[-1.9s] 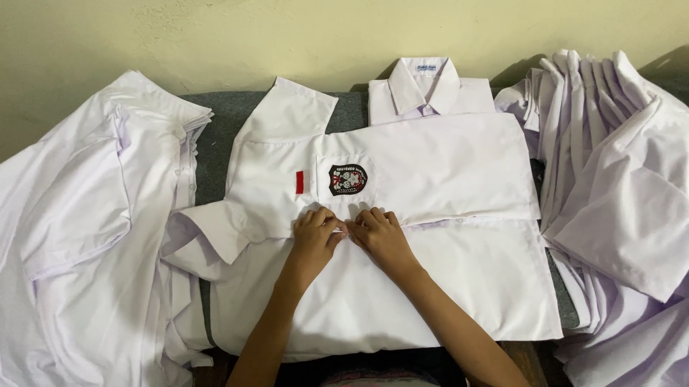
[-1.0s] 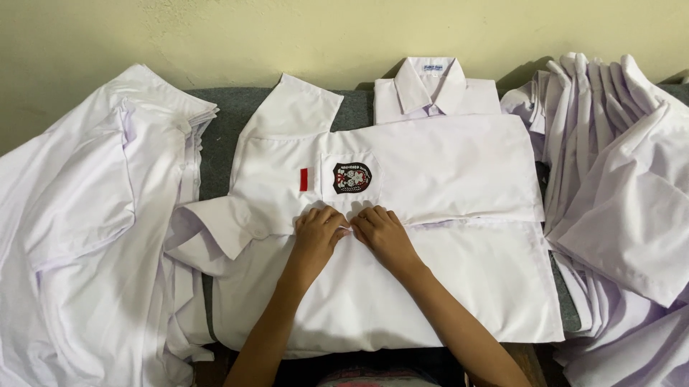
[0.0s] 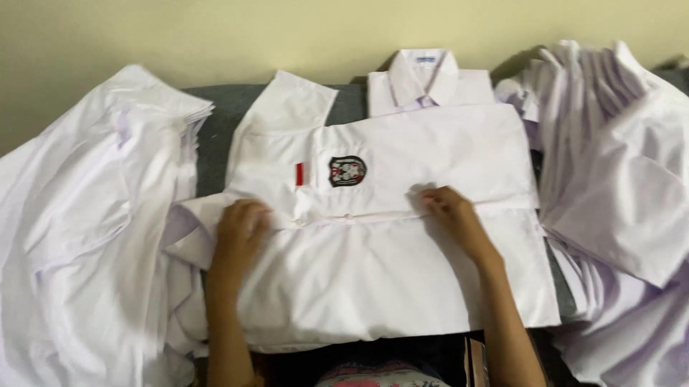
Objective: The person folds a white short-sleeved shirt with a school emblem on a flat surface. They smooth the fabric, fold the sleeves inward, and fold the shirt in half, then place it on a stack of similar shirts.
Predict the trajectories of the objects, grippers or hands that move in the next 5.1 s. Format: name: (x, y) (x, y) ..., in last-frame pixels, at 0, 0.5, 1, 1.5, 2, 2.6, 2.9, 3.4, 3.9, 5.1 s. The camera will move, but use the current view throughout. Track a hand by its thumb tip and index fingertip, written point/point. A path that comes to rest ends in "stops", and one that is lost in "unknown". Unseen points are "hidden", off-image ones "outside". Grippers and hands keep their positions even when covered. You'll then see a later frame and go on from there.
left hand: (267, 216)/(270, 218) (259, 225)/(262, 220) (262, 225)/(264, 220) (271, 228)/(264, 219) (267, 229)/(263, 220) (267, 229)/(262, 221) (268, 229)/(263, 220) (269, 230)/(263, 221) (268, 226)/(263, 223) (398, 217)/(394, 216)
right hand: (430, 203)/(423, 195) (541, 202)/(540, 200) (541, 204)/(533, 207) (510, 210)/(527, 218) (526, 210)/(528, 210) (546, 198)/(533, 204) (536, 202)/(532, 218) (523, 208)/(520, 212) (530, 203)/(532, 204) (420, 232)/(416, 226)

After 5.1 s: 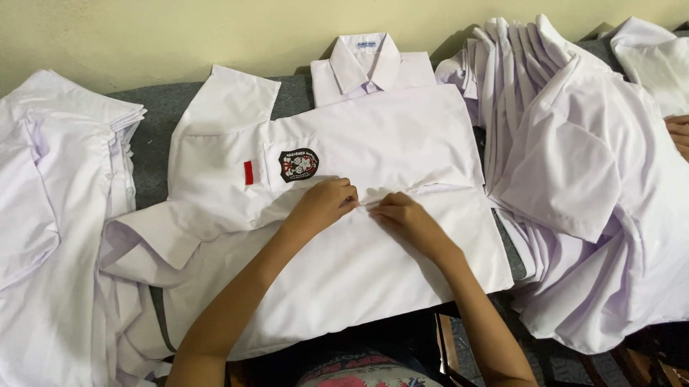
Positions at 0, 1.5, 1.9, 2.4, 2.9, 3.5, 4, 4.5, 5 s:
left hand: (355, 205)/(352, 204) (350, 190)/(352, 196) (349, 190)/(352, 195) (350, 190)/(351, 194) (351, 191)/(353, 194) (353, 203)/(355, 195) (355, 200)/(356, 193) (351, 200)/(347, 203) (348, 201)/(343, 203)
right hand: (377, 217)/(373, 212) (360, 207)/(359, 202) stops

